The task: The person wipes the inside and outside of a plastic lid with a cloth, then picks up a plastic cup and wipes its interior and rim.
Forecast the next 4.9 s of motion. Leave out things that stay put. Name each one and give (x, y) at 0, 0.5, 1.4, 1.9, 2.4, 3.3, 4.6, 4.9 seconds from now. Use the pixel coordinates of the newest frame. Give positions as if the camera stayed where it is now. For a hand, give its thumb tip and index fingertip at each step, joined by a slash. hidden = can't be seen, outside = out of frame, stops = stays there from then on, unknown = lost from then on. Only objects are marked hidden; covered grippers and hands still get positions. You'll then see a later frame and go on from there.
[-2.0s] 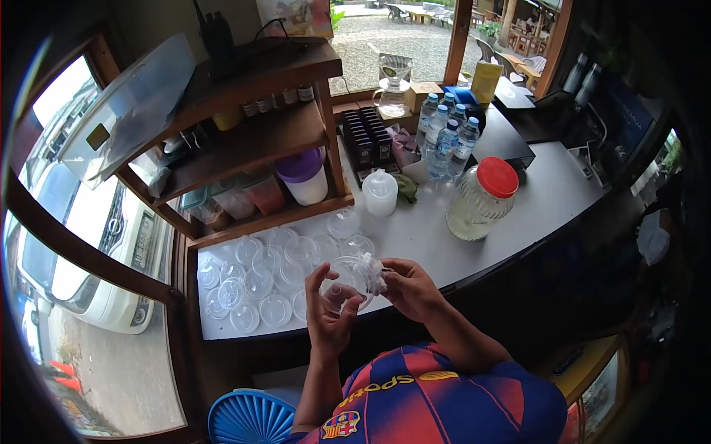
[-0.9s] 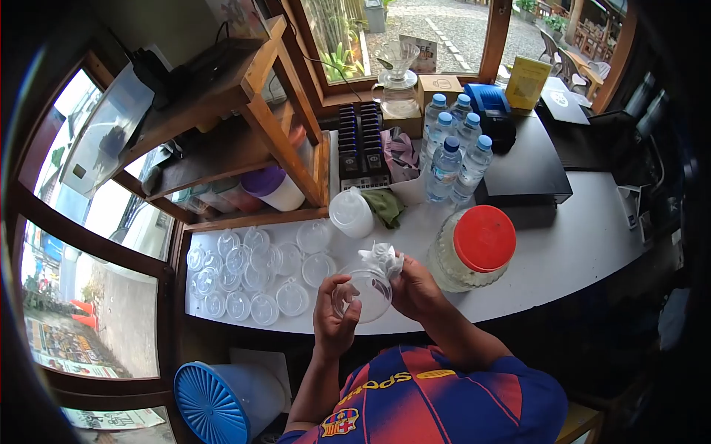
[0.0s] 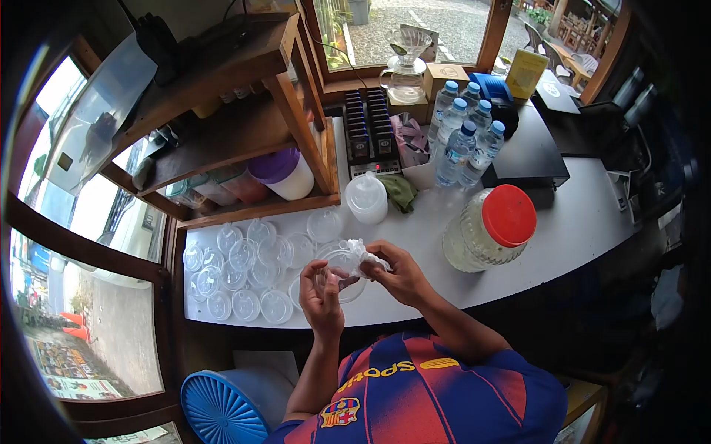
clear plastic lid: (340, 275) (328, 276) (313, 257) (321, 256) (317, 257) (305, 261) (323, 271) (308, 270)
white wiping cloth: (358, 256) (343, 257) (340, 266) (347, 266) (344, 267) (330, 265) (334, 241) (349, 231)
left hand: (332, 276)/(326, 262) (319, 280)/(313, 265) (299, 259)/(293, 249) (305, 256)/(301, 247) (302, 255)/(299, 247) (294, 263)/(287, 254) (315, 277)/(306, 252) (300, 276)/(288, 254)
right hand: (364, 269)/(361, 256) (343, 267)/(344, 254) (328, 274)/(333, 275) (336, 273)/(338, 275) (334, 274)/(333, 278) (326, 266)/(324, 272) (340, 236)/(332, 236) (366, 229)/(350, 223)

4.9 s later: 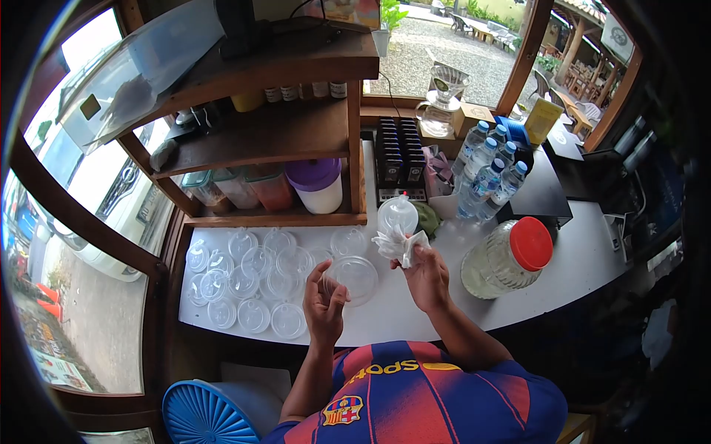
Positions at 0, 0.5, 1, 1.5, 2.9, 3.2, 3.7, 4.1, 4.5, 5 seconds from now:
clear plastic lid: (350, 281) (343, 292) (333, 311) (331, 315) (366, 284) (375, 279) (376, 278) (376, 281) (384, 276) (378, 289)
white wiping cloth: (398, 245) (381, 315) (366, 317) (369, 310) (402, 285) (411, 280) (411, 281) (412, 282) (417, 279) (413, 291)
left hand: (343, 286)/(329, 263) (332, 299)/(322, 279) (323, 317)/(312, 300) (321, 323)/(305, 304) (411, 369)/(401, 368) (418, 363)/(411, 366) (415, 371)/(415, 367) (417, 369)/(421, 368) (425, 371)/(422, 374) (419, 365)/(418, 361)
right hand: (417, 245)/(398, 237) (379, 322)/(373, 310) (370, 329)/(355, 314) (373, 310)/(361, 312) (398, 291)/(387, 282) (404, 288)/(394, 277) (406, 288)/(395, 277) (404, 291)/(395, 280) (413, 286)/(404, 277) (408, 298)/(397, 287)

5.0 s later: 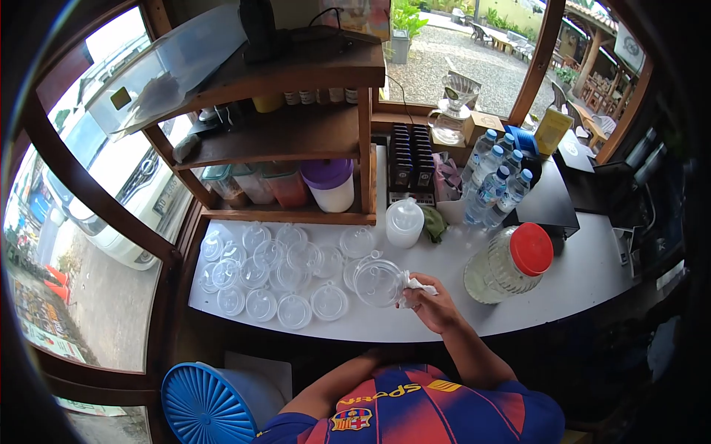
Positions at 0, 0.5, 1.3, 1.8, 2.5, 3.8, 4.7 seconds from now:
clear plastic lid: (379, 283) (387, 284) (371, 283) (355, 274) (342, 290) (363, 310) (415, 304)
white wiping cloth: (412, 286) (421, 287) (404, 286) (387, 274) (394, 270) (392, 303) (438, 302)
left hand: (417, 366)/(417, 363) (414, 358)/(414, 356) (411, 352)/(409, 350) (379, 352)/(376, 350) (343, 304)/(342, 300) (353, 317)/(353, 315) (406, 309)/(407, 296)
right hand: (407, 293)/(397, 282) (414, 293)/(405, 283) (398, 291)/(391, 285) (381, 282)/(374, 276) (380, 273)/(374, 263) (398, 296)/(378, 292) (447, 303)/(429, 286)

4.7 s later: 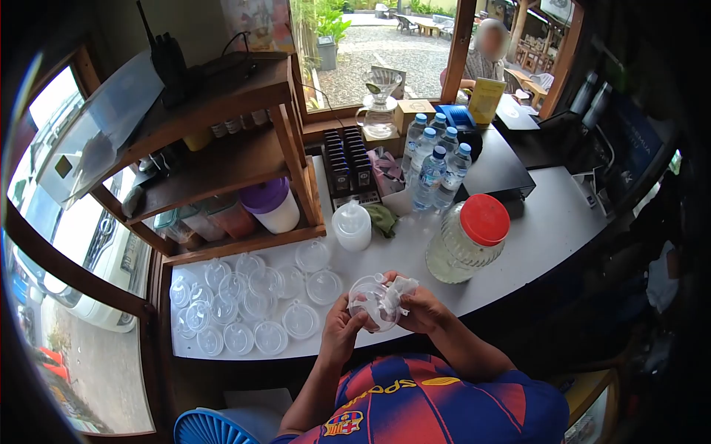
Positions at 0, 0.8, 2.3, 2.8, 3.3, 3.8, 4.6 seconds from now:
clear plastic lid: (374, 303) (348, 308) (346, 316) (335, 311) (342, 304) (380, 278) (327, 314)
white wiping cloth: (396, 296) (373, 308) (345, 300) (337, 308) (343, 304) (380, 278) (330, 313)
left hand: (366, 311)/(366, 297) (341, 315)/(336, 304) (342, 324)/(326, 299) (327, 315)/(323, 304) (337, 303)/(335, 295) (369, 279)/(366, 271) (317, 315)/(302, 302)
right hand: (404, 295)/(384, 283) (383, 304)/(361, 304) (344, 303)/(333, 298) (365, 283)/(333, 311) (382, 278)/(376, 269) (406, 269)/(396, 262) (353, 277)/(312, 311)

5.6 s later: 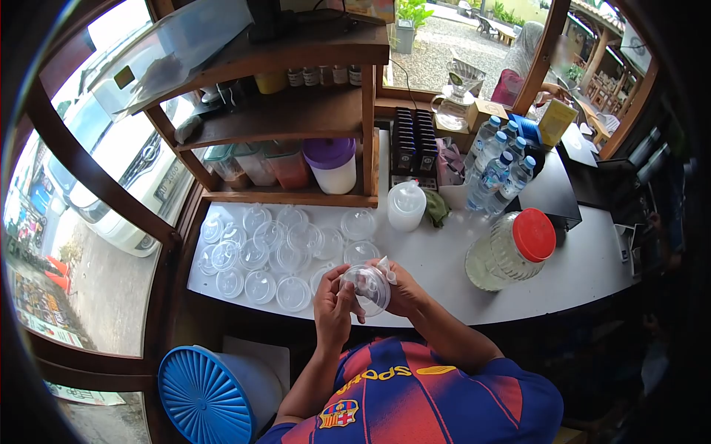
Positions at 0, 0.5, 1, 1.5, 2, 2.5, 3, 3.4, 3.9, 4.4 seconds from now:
clear plastic lid: (363, 290) (360, 290) (357, 295) (355, 289) (371, 283) (383, 246) (376, 188) (382, 230) (342, 247) (317, 241)
white wiping cloth: (378, 277) (370, 277) (364, 281) (364, 284) (375, 292) (420, 254) (440, 246) (426, 241) (399, 261) (427, 256)
left hand: (349, 282)/(348, 269) (343, 282)/(342, 269) (345, 291)/(339, 275) (336, 285)/(333, 276) (355, 277)/(351, 270) (368, 244)/(364, 242) (365, 190)/(367, 190) (376, 238)/(365, 225) (345, 257)/(331, 245) (338, 248)/(313, 228)
right hand: (381, 267)/(365, 271) (383, 269)/(357, 275) (361, 281)/(353, 279) (375, 271)/(358, 272) (379, 285)/(366, 286) (426, 251)/(418, 245) (444, 244)/(440, 237) (428, 236)/(422, 231) (398, 255)/(393, 258) (426, 264)/(425, 248)

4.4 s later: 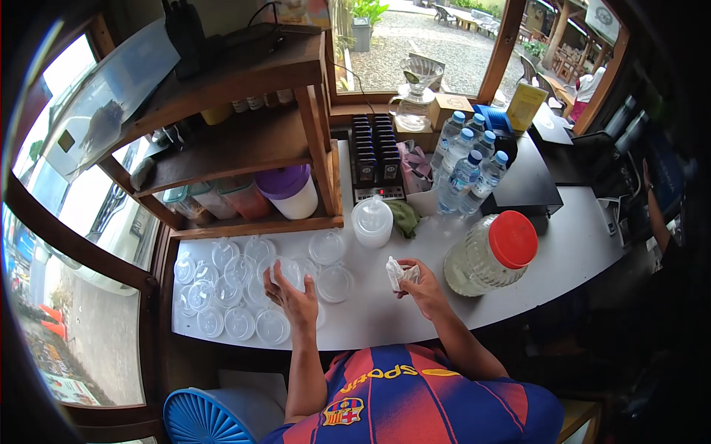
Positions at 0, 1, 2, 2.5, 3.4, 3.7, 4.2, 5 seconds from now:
white wiping cloth: (400, 274) (362, 310) (358, 317) (367, 322) (371, 336) (368, 335) (368, 332) (360, 317)
left hand: (306, 279)/(277, 263) (347, 307)/(354, 305) (339, 308)/(349, 306) (350, 312)/(352, 305) (356, 328)/(360, 325) (353, 334)/(353, 328) (340, 332)/(344, 330) (351, 319)/(350, 313)
right hand: (400, 284)/(397, 266) (372, 314)/(370, 290) (356, 323)/(351, 312) (363, 325)/(355, 313) (376, 331)/(363, 322) (379, 330)/(366, 329) (368, 320)/(364, 324) (364, 321)/(362, 315)

